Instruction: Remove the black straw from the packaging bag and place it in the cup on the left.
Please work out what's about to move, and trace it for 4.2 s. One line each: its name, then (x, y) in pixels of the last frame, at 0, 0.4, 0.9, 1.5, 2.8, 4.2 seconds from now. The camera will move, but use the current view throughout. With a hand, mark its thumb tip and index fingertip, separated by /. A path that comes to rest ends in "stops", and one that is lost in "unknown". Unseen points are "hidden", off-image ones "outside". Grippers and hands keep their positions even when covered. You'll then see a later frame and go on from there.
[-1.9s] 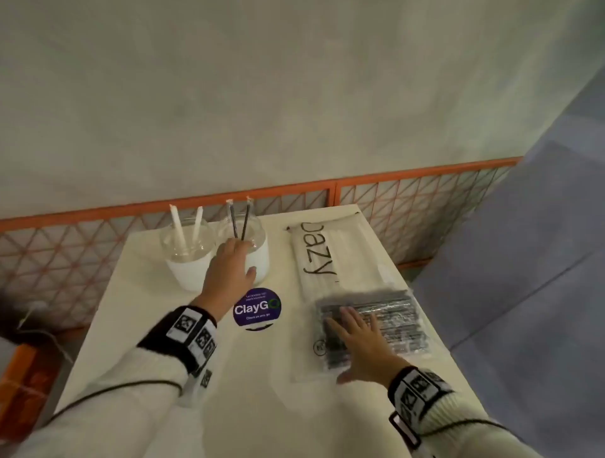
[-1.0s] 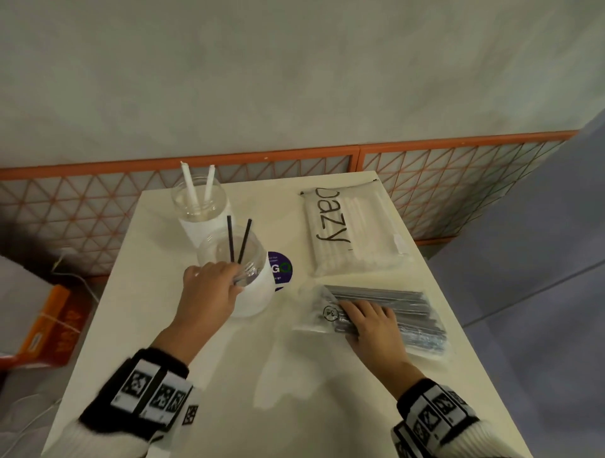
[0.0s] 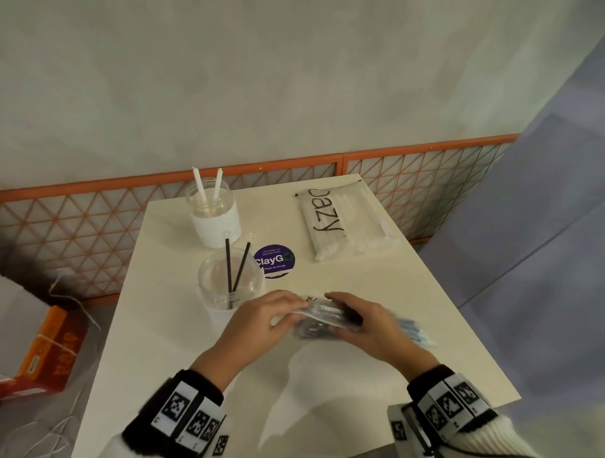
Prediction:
clear zip bag of black straws: (352, 323) (346, 312) (351, 313) (337, 318) (344, 330) (327, 331)
left hand: (302, 319)/(312, 301) (285, 292)/(286, 291) (373, 285)/(367, 270) (365, 289)/(361, 290) (325, 324)/(323, 328) (302, 313)/(308, 281)
right hand: (329, 329)/(326, 294) (412, 315)/(412, 310) (382, 282)/(385, 278) (386, 276)/(383, 278) (394, 289)/(403, 285) (369, 306)/(363, 278)

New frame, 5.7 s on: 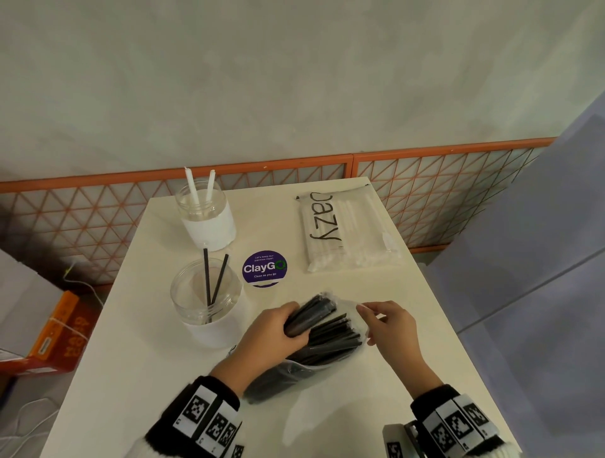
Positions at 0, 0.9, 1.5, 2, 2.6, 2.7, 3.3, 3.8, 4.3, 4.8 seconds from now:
clear zip bag of black straws: (302, 357) (287, 350) (289, 354) (296, 349) (294, 355) (292, 352) (281, 348) (283, 348) (283, 350) (289, 351)
bunch of black straws: (295, 325) (192, 267) (206, 278) (206, 278) (206, 278) (206, 278) (206, 278) hidden hidden hidden
bunch of black straws: hidden hidden hidden hidden (290, 312) (279, 302) (161, 245) (201, 277) hidden hidden
left hand: (309, 331)/(306, 325) (224, 259)/(212, 254) (257, 275)/(246, 260) (316, 358)/(308, 332) (313, 321)/(304, 309) (303, 306)/(298, 289) (179, 218)/(171, 220) (215, 249)/(201, 240) (223, 252)/(222, 242) (312, 349)/(312, 332)
right hand: (361, 306)/(359, 307) (351, 304)/(350, 306) (355, 308)/(353, 310) (352, 311)/(350, 314) (349, 308)/(347, 312) (348, 307)/(345, 312) (343, 303)/(341, 308) (344, 307)/(342, 310) (345, 310)/(342, 315) (345, 314)/(342, 318)

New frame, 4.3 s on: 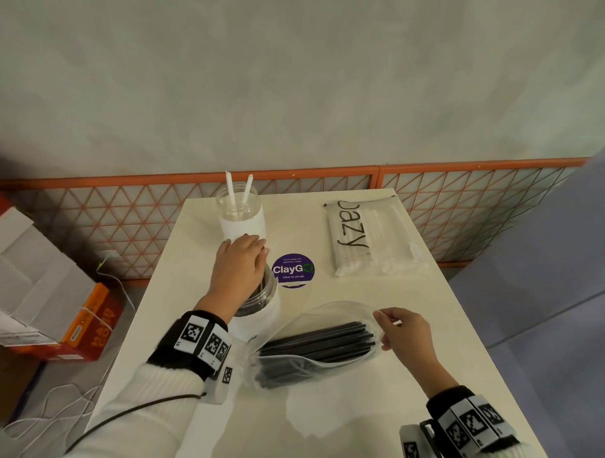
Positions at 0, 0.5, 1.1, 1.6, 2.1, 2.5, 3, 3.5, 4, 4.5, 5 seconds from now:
clear zip bag of black straws: (316, 347) (322, 348) (326, 350) (320, 344) (318, 345) (319, 345) (317, 344) (321, 345) (323, 347) (331, 348) (321, 345)
bunch of black straws: hidden hidden (330, 343) (273, 266) (220, 245) (238, 262) hidden hidden hidden hidden hidden
bunch of black straws: hidden hidden hidden hidden hidden hidden hidden hidden hidden (330, 332) (288, 275)
left hand: (265, 249)/(264, 240) (344, 347)/(343, 332) (339, 354)/(335, 339) (295, 255)/(293, 257) (237, 234)/(230, 235) (252, 264)/(235, 261) (262, 234)/(258, 218) (316, 276)/(320, 274) (334, 363)/(330, 337) (343, 355)/(332, 336) (313, 272)/(304, 273)
right hand: (377, 312)/(374, 317) (378, 316)/(374, 320) (384, 320)/(381, 324) (384, 316)/(382, 319) (381, 315)/(379, 319) (381, 315)/(378, 320) (379, 312)/(376, 318) (381, 315)/(379, 319) (383, 323)/(381, 327) (384, 319)/(382, 324) (381, 318)/(379, 322)

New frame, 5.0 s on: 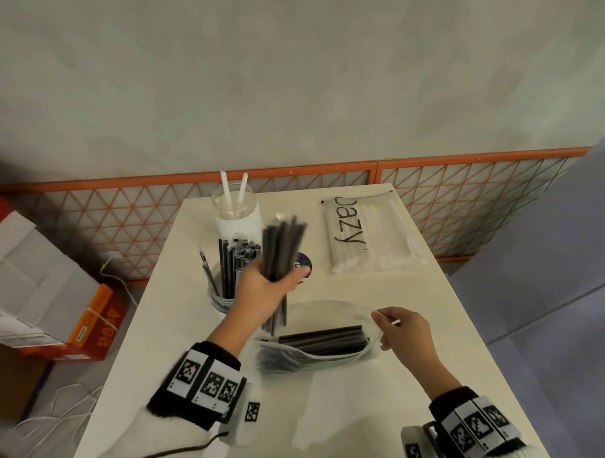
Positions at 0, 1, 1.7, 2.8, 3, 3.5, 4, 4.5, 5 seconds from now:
bunch of black straws: (278, 272) (230, 256) (239, 261) hidden hidden hidden hidden hidden hidden
bunch of black straws: hidden hidden hidden hidden hidden (323, 342) (227, 257) (200, 233) (233, 254)
left hand: (303, 269)/(294, 270) (250, 251)/(221, 234) (248, 248)/(234, 221) (339, 332)/(337, 334) (335, 359)/(333, 332) (330, 348)/(331, 340) (251, 241)/(247, 249) (214, 209)/(212, 218) (249, 246)/(240, 245)

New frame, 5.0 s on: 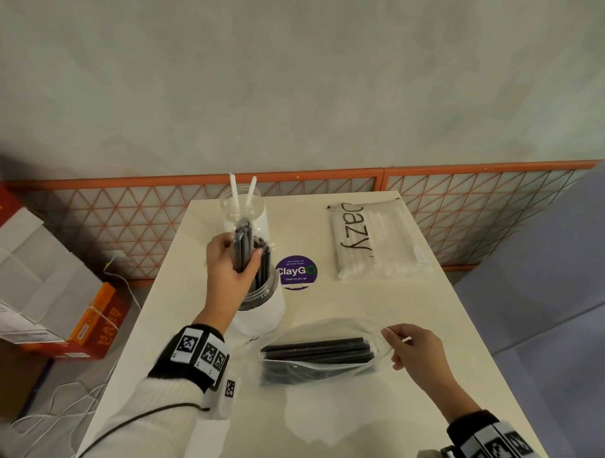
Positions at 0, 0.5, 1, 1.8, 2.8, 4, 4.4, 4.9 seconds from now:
clear jar with white label: (258, 303) (258, 303) (258, 303) (258, 303) (258, 303) (258, 303) (258, 303) (234, 302)
clear zip bag of black straws: (320, 353) (319, 353) (317, 352) (324, 350) (326, 346) (304, 362) (259, 359) (259, 359)
bunch of black straws: hidden hidden hidden hidden (327, 336) (187, 241) (201, 246) (207, 252)
left hand: (259, 249)/(250, 249) (255, 271)/(245, 270) (254, 244)/(247, 236) (343, 342)/(338, 342) (331, 351)/(322, 339) (204, 230)/(208, 251) (220, 239)/(219, 248) (227, 237)/(196, 205)
right hand: (386, 332)/(383, 336) (385, 331)/(383, 337) (384, 329)/(382, 334) (383, 330)/(381, 332) (386, 325)/(383, 329) (366, 352)/(364, 333) (273, 293)/(295, 245) (220, 301)/(234, 245)

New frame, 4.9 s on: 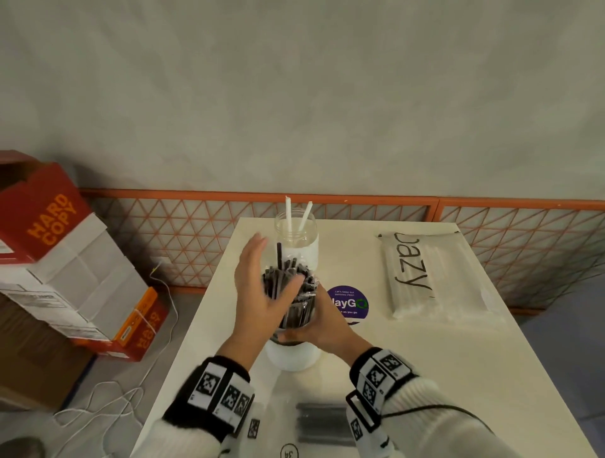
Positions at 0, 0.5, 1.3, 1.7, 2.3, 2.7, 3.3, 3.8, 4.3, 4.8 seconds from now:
clear zip bag of black straws: (326, 423) (326, 423) (326, 423) (385, 435) (402, 427) (395, 419) (392, 419) (387, 417) (383, 406) (373, 420)
bunch of black straws: hidden hidden hidden hidden hidden hidden hidden (381, 409) (347, 332) (249, 270)
left hand: (298, 274)/(267, 236) (290, 282)/(291, 266) (355, 417)/(346, 391) (353, 448)/(353, 437) (370, 409)/(382, 409) (392, 424)/(387, 399) (381, 414)/(380, 401) (378, 409)/(377, 401) (381, 332)/(360, 338) (266, 240)/(265, 279)
right hand: (278, 337)/(294, 276) (283, 336)/(299, 287) (377, 359)/(376, 336) outside/(425, 422) (463, 433)/(434, 390) (461, 434)/(431, 381) (456, 426)/(425, 377) (453, 421)/(424, 373) (444, 411)/(419, 369) (404, 391)/(428, 397)

